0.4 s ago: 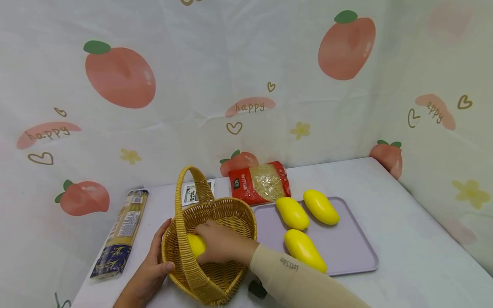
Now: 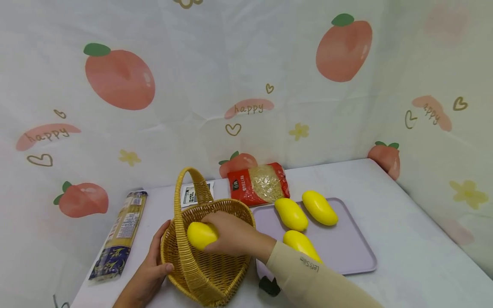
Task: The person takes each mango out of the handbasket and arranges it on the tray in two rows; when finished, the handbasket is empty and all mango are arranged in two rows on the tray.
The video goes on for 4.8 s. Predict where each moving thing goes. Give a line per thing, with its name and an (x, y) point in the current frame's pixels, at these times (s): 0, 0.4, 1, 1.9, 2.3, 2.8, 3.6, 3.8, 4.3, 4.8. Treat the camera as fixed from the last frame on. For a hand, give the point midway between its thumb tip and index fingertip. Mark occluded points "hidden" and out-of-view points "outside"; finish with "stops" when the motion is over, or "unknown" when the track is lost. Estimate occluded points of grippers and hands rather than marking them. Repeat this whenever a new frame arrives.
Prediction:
yellow mango: (205, 237) (217, 234) (242, 235) (303, 233) (326, 228) (337, 240) (339, 249) stops
right hand: (199, 239) (209, 236) (235, 235) (298, 229) (322, 222) (331, 236) (331, 242) (331, 241) (335, 241) (336, 239)

